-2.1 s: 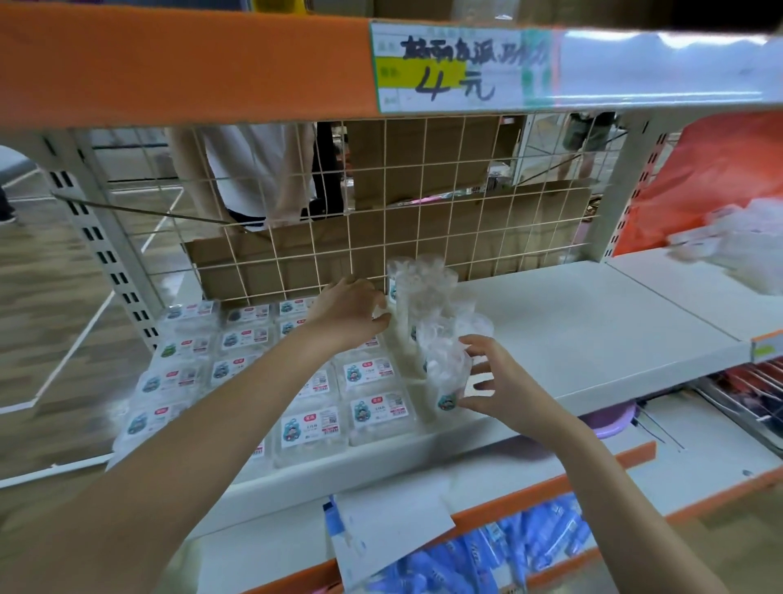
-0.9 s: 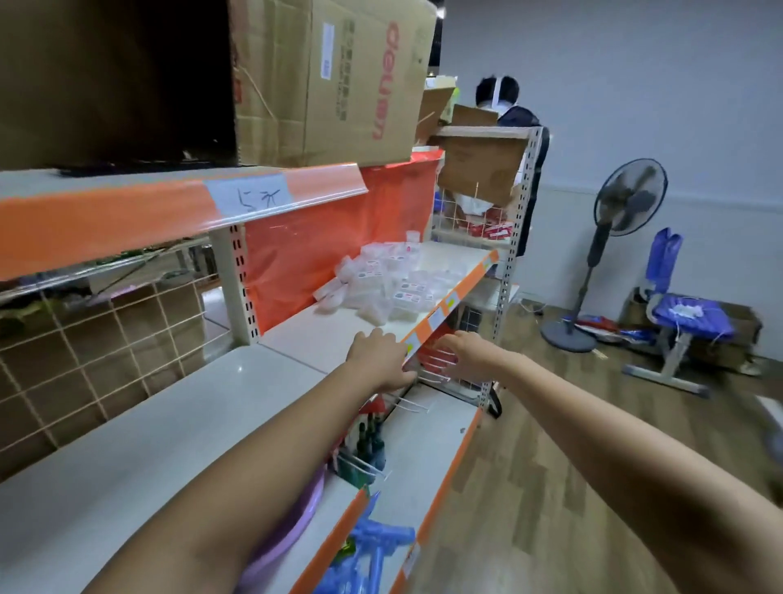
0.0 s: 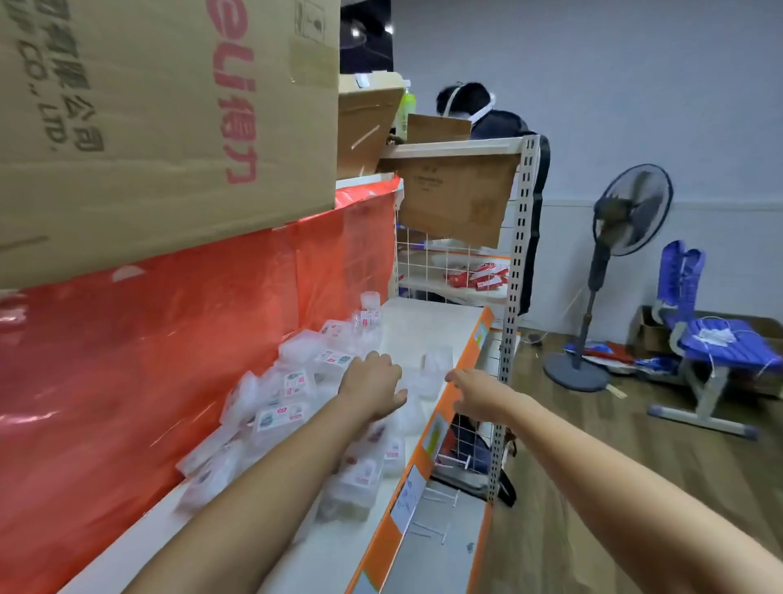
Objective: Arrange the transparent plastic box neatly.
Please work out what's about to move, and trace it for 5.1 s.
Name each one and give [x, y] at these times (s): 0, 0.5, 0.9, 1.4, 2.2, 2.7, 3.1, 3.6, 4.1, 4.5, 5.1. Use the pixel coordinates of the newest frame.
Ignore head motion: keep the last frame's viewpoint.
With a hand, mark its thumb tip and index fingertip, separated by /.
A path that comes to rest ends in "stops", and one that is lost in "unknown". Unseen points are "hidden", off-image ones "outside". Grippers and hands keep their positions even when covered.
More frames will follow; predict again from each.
transparent plastic floss box: [339, 334] [339, 334] [342, 333] [346, 331] [392, 325] [394, 342] [365, 388] outside hidden hidden hidden
transparent plastic floss box: [437, 364] [429, 361] [415, 349] [408, 346] [420, 306] [419, 322] [393, 357] [307, 557] hidden hidden hidden
left hand: [404, 385]/[393, 372] [381, 331]/[370, 327] [348, 339]/[341, 324] [337, 340]/[341, 319] [397, 342]/[382, 307] [397, 363]/[373, 333] [371, 409]/[335, 377] outside unknown
right hand: [457, 401]/[447, 374] [425, 349]/[428, 344] [405, 348]/[401, 334] [411, 361]/[398, 328] [437, 289]/[402, 313] [431, 307]/[403, 322] [414, 377]/[380, 342] [351, 587]/[297, 524] unknown

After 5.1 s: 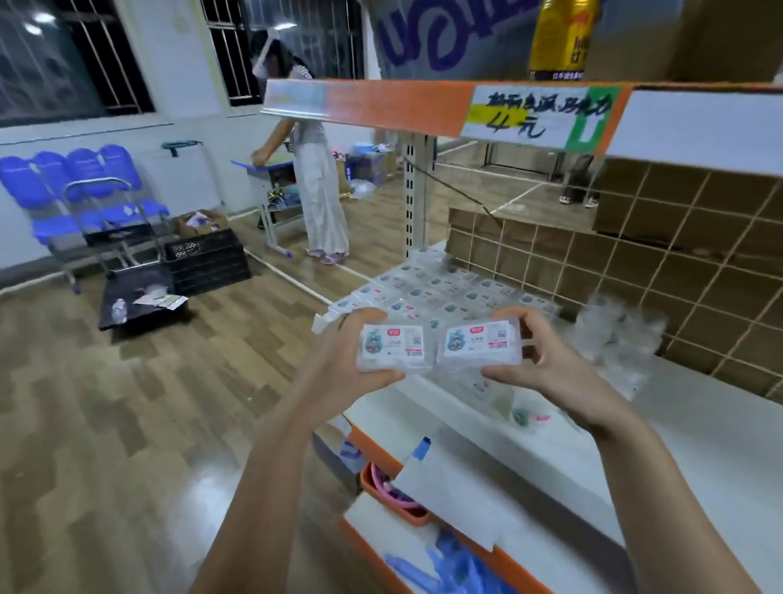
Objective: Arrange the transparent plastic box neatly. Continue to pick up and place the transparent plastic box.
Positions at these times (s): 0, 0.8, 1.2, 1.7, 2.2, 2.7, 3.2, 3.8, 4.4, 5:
transparent plastic floss box: [395, 345] [370, 272] [376, 248] [387, 240] [466, 263] [486, 270] [490, 270] [483, 269] hidden hidden
transparent plastic floss box: [478, 343] [456, 275] [467, 271] [471, 272] [460, 268] [460, 268] [460, 268] [460, 268] hidden hidden
left hand: [399, 371]/[384, 315] [376, 292]/[382, 259] [379, 271]/[388, 242] [389, 265]/[407, 239] [475, 285]/[486, 256] [496, 286]/[493, 264] [499, 281]/[500, 269] [716, 391]/[730, 390] unknown
right hand: [480, 369]/[490, 317] [446, 281]/[473, 264] [453, 280]/[479, 265] [457, 279]/[488, 268] [517, 294]/[532, 283] [517, 304]/[536, 288] [520, 294]/[527, 286] [749, 420]/outside unknown

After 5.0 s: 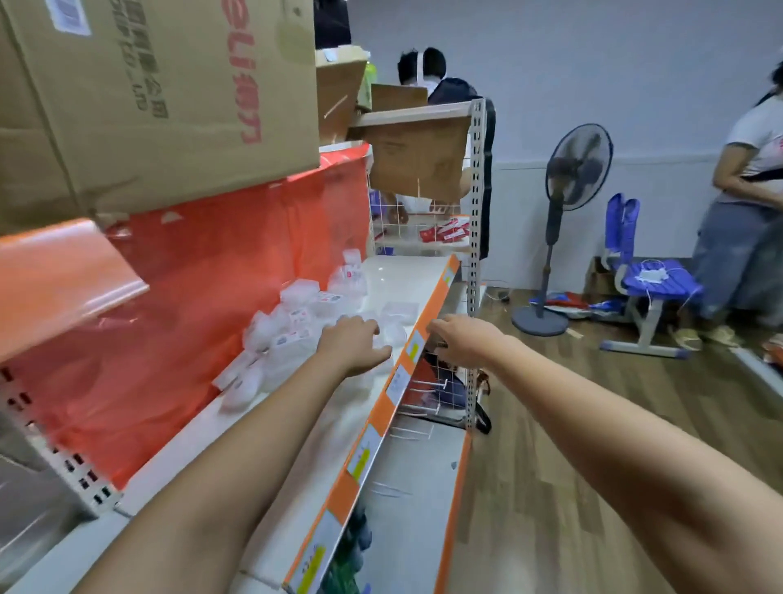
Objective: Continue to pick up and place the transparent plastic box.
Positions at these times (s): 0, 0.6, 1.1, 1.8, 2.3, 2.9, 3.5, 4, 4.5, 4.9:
transparent plastic floss box: hidden [335, 293] [339, 295] [337, 301] [331, 322] outside hidden hidden hidden hidden
transparent plastic floss box: [399, 312] [394, 313] [386, 307] [396, 292] [360, 305] [268, 521] hidden hidden hidden hidden
left hand: [388, 346]/[375, 329] [341, 297]/[325, 284] [350, 293]/[322, 291] [353, 308]/[327, 295] [341, 343]/[318, 310] outside unknown
right hand: [437, 345]/[426, 325] [403, 313]/[390, 302] [400, 316]/[383, 302] [403, 283]/[396, 294] [361, 289]/[359, 305] [251, 476]/[246, 496] unknown

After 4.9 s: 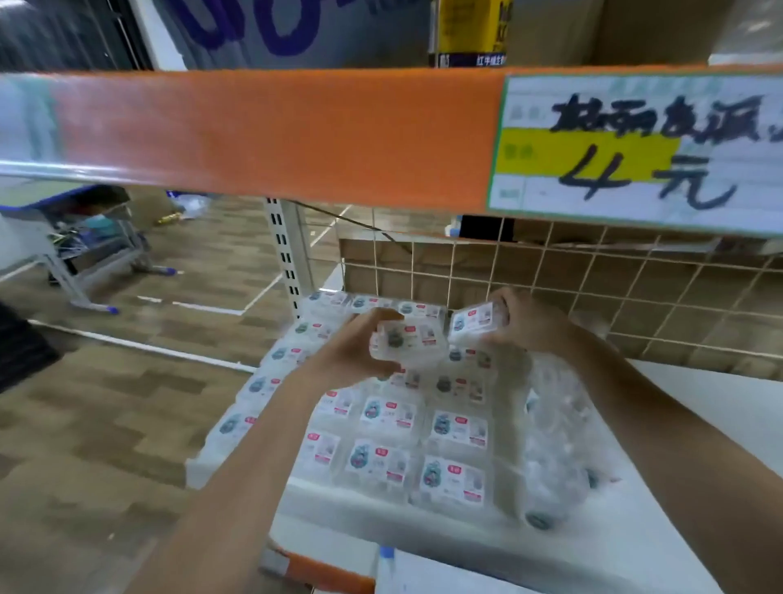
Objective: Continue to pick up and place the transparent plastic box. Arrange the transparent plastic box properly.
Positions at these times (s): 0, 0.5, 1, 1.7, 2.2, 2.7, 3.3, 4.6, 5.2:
transparent plastic floss box: [407, 339] [403, 346] [408, 359] [468, 351] [471, 349] hidden hidden hidden hidden
left hand: [393, 366]/[398, 315] [384, 368]/[399, 322] [390, 377]/[408, 333] [453, 370]/[463, 323] [452, 362]/[462, 328] [535, 338]/[543, 309] outside outside outside
right hand: [480, 336]/[490, 297] [473, 334]/[491, 304] [477, 338]/[491, 317] [513, 336]/[514, 319] [505, 338]/[504, 325] [574, 342]/[568, 322] outside outside outside

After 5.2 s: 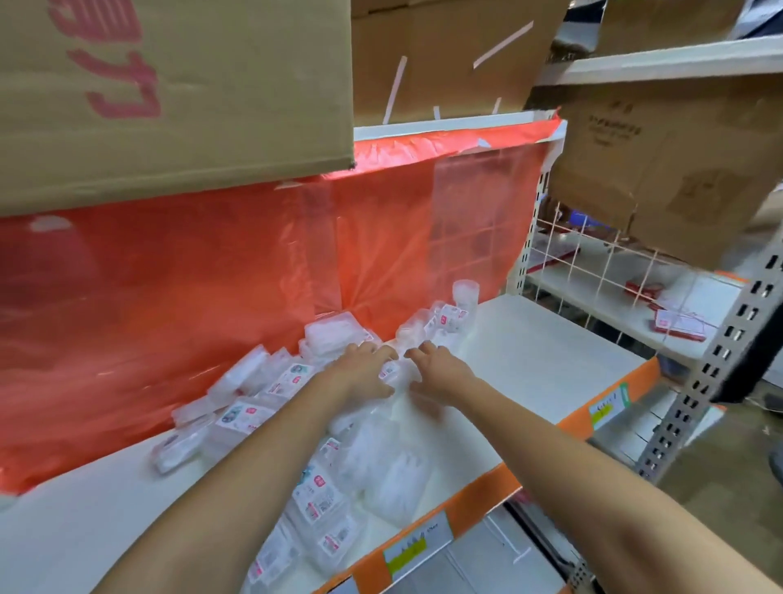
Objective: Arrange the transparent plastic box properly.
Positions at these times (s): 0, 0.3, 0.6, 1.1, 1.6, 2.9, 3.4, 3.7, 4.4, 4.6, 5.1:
transparent plastic floss box: [391, 372] [390, 373] [384, 375] [367, 350] [347, 395] [319, 429] [147, 543] outside hidden hidden hidden
transparent plastic floss box: [414, 364] [410, 365] [415, 364] [427, 337] [411, 375] [395, 401] [267, 474] outside hidden hidden hidden
left hand: [390, 389]/[393, 354] [385, 394]/[388, 355] [383, 396]/[380, 354] [380, 375]/[360, 331] [360, 417]/[332, 363] [330, 455]/[292, 402] [170, 573]/[112, 504] outside unknown
right hand: [416, 379]/[410, 352] [418, 379]/[408, 355] [417, 376]/[414, 353] [448, 310]/[435, 332] [430, 344]/[410, 367] [401, 427]/[391, 372] [288, 520]/[276, 437] outside unknown

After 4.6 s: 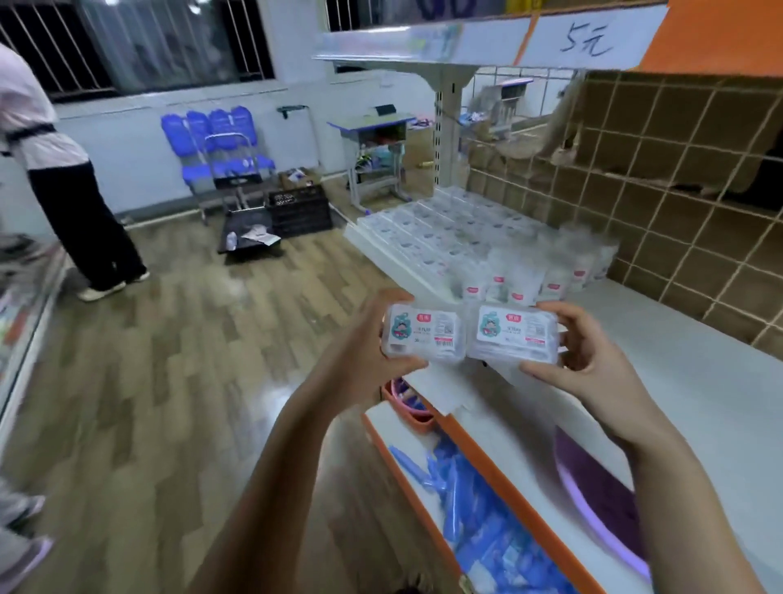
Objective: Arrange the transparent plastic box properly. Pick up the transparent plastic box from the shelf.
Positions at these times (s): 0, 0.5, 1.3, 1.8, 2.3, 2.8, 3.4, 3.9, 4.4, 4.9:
transparent plastic floss box: [425, 332] [413, 212] [442, 184] [444, 195] [449, 202] [451, 202] [446, 197] hidden hidden hidden
transparent plastic floss box: [515, 334] [469, 216] [480, 200] [479, 213] [477, 216] [477, 216] hidden hidden hidden hidden
left hand: [429, 364]/[413, 299] [410, 233]/[407, 192] [434, 203]/[444, 178] [437, 209]/[449, 188] [443, 215]/[458, 192] [448, 216]/[460, 196] [518, 200]/[533, 192] [675, 333]/[719, 329] outside unknown
right hand: [520, 369]/[534, 308] [471, 232]/[487, 199] [471, 210]/[491, 189] [471, 217]/[497, 203] [472, 222]/[495, 206] [473, 221]/[487, 209] [540, 214]/[553, 216] [707, 353]/[760, 355] unknown

